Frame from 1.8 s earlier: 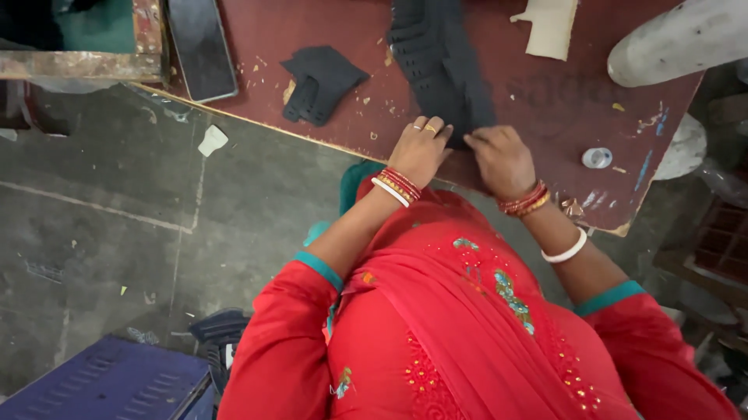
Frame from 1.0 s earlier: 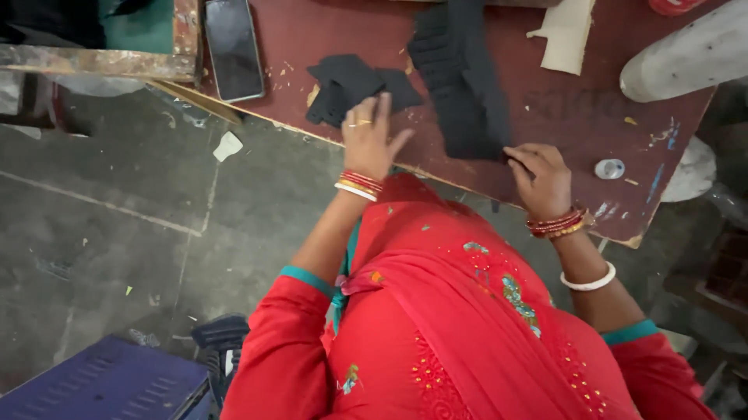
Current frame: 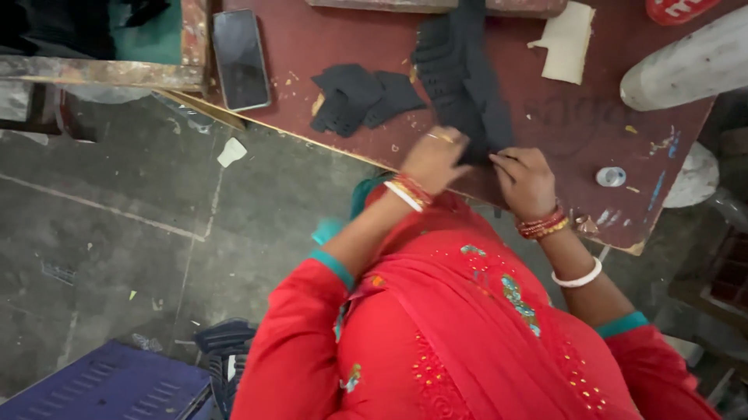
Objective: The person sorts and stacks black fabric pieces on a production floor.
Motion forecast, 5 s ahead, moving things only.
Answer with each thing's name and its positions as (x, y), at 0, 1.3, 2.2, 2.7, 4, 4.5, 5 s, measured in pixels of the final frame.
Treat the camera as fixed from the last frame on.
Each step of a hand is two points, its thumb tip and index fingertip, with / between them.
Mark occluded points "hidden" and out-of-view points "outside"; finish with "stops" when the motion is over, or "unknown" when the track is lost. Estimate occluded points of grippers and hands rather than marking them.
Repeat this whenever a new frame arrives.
small dark red dauber: (493, 156) hidden hidden (506, 166) hidden (494, 151) (509, 147)
black fabric piece: hidden hidden (471, 130) (442, 120) (397, 119) hidden hidden
left hand: (467, 166)/(462, 141) (463, 168)/(465, 149) (461, 159)/(459, 137) (427, 148)/(416, 125) (465, 159)/(456, 140) (416, 138)/(405, 118) (388, 115)/(386, 87)
right hand: (497, 165)/(493, 157) (483, 165)/(476, 155) (483, 150)/(478, 142) (508, 173)/(506, 164) (481, 140)/(476, 132) (498, 158)/(494, 149) (514, 154)/(512, 144)

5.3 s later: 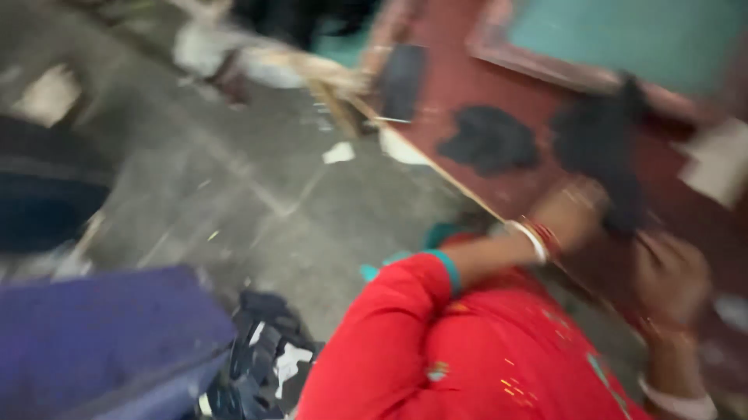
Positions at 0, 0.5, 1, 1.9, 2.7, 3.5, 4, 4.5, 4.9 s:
black fabric piece: hidden hidden hidden (612, 208) (522, 160) (520, 156) hidden hidden hidden
left hand: (597, 220)/(599, 207) (589, 232)/(600, 214) (579, 219)/(585, 205) (579, 225)/(583, 209) (528, 178)/(528, 167) (580, 222)/(584, 205) (571, 222)/(575, 192) (574, 233)/(579, 216) (585, 235)/(585, 206)
right hand: (642, 245)/(642, 241) (613, 227)/(616, 221) (607, 222)/(600, 215) (611, 237)/(608, 226) (638, 252)/(640, 243) (606, 223)/(603, 213) (626, 247)/(629, 234) (609, 260)/(606, 251) (615, 239)/(614, 231)

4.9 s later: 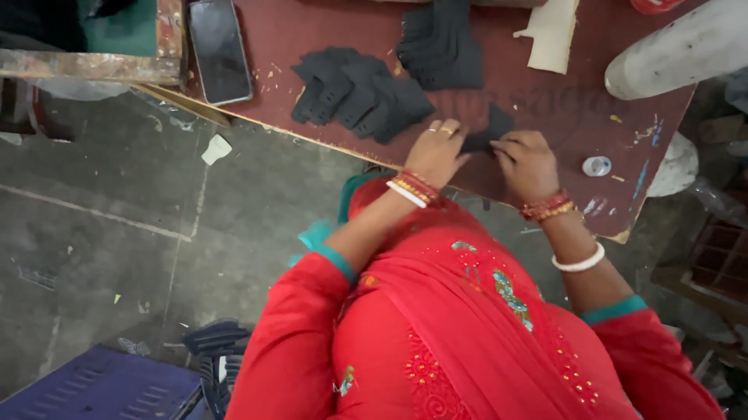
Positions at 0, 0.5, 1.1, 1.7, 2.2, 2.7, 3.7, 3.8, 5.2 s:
stack of black fabric pieces: (441, 49) (441, 49) (461, 37) (501, 60) (493, 60) stops
small dark red dauber: hidden (506, 156) (537, 159) (544, 149) (538, 159) (533, 168) (507, 158) (508, 159) (527, 168)
left hand: (473, 155)/(464, 126) (462, 147)/(457, 130) (481, 24)/outside (474, 162)/(477, 132) (469, 155)/(476, 136) (437, 149)/(428, 119) (452, 149)/(438, 108) (468, 157)/(467, 130) (467, 126)/(465, 95)
right hand: (499, 149)/(496, 141) (509, 164)/(506, 156) (538, 166)/(539, 157) (548, 155)/(549, 146) (501, 142)/(499, 133) (533, 174)/(533, 165) (510, 165)/(509, 156) (496, 152)/(494, 144) (529, 176)/(529, 165)

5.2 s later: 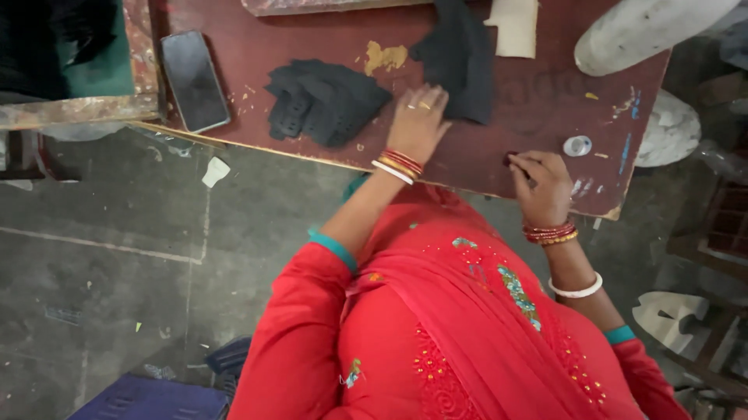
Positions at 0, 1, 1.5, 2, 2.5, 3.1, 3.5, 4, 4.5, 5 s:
small dark red dauber: (512, 160) (520, 168) (523, 170) (527, 172) (521, 172) (514, 172) (510, 172) (517, 144) (526, 155) (536, 166)
black fabric piece: hidden (491, 142) (485, 136) (412, 122) (408, 117) (408, 117) (408, 117) hidden hidden hidden
left hand: (449, 123)/(443, 93) (416, 151)/(408, 121) (468, 159)/(466, 144) (413, 130)/(402, 97) (476, 157)/(477, 142) (475, 154)/(472, 141) (473, 153)/(475, 143) (475, 125)/(476, 113) (476, 145)/(480, 131) (406, 148)/(399, 131)
right hand: (515, 167)/(513, 157) (519, 176)/(519, 166) (492, 154)/(487, 148) (532, 179)/(530, 169) (506, 160)/(503, 152) (500, 142)/(493, 132) (521, 179)/(512, 168) (522, 148)/(519, 138) (508, 143)/(500, 135) (542, 171)/(543, 158)

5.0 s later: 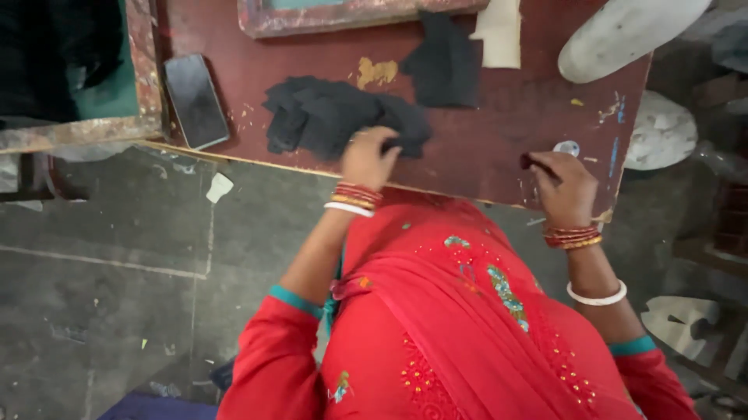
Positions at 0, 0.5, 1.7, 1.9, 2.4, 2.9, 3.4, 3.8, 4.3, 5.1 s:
stack of black fabric pieces: (444, 68) (444, 68) (444, 68) (438, 62) (433, 43) stops
white plastic bottle: (629, 33) (629, 33) (601, 58) (654, 55) stops
small dark red dauber: (529, 161) outside (719, 19) (714, 22) hidden hidden hidden (484, 162) (493, 156) (507, 146)
left hand: (401, 152)/(394, 136) (515, 84)/(515, 24) (583, 96)/(600, 29) (447, 71)/(436, 60) (458, 147)/(458, 123) (454, 142)/(457, 122) (458, 152)/(453, 121) (464, 152)/(463, 133) (459, 145)/(451, 112) (429, 142)/(413, 111)
right hand: (536, 166)/(535, 153) outside (665, 49)/(664, 38) (733, 55)/(732, 41) (575, 104)/(575, 100) (481, 150)/(469, 138) (499, 139)/(490, 130) (498, 165)/(488, 158) (501, 140)/(494, 130) (513, 150)/(510, 143)

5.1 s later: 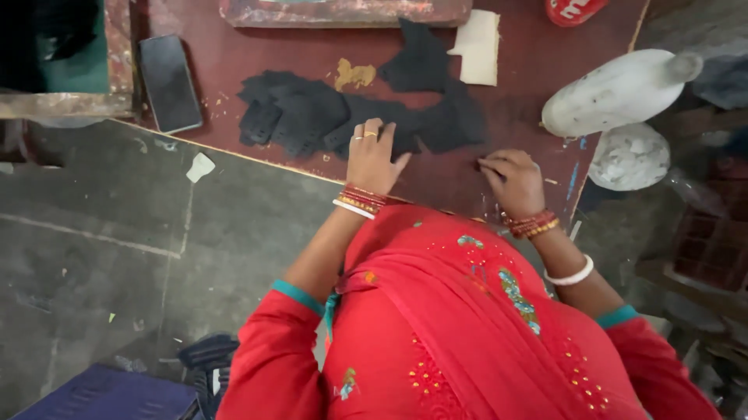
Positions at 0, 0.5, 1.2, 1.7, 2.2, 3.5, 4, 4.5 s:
fanned pile of black fabric pieces: (309, 114) (309, 114) (309, 114) (309, 114) (309, 114) (309, 114) (309, 114) (327, 94)
small dark red dauber: (480, 165) hidden hidden (496, 158) hidden hidden hidden hidden
left hand: (406, 155)/(392, 123) (447, 151)/(445, 134) (447, 154)/(440, 146) (403, 149)/(387, 129) (459, 120)/(453, 109) (457, 102)/(451, 92) (448, 129)/(439, 117) (401, 156)/(359, 108)
right hand: (486, 168)/(483, 161) (470, 151)/(466, 145) (463, 138)/(461, 132) (496, 158)/(495, 152) (478, 116)/(479, 109) (475, 92)/(474, 86) (492, 111)/(488, 94) (416, 119)/(409, 88)

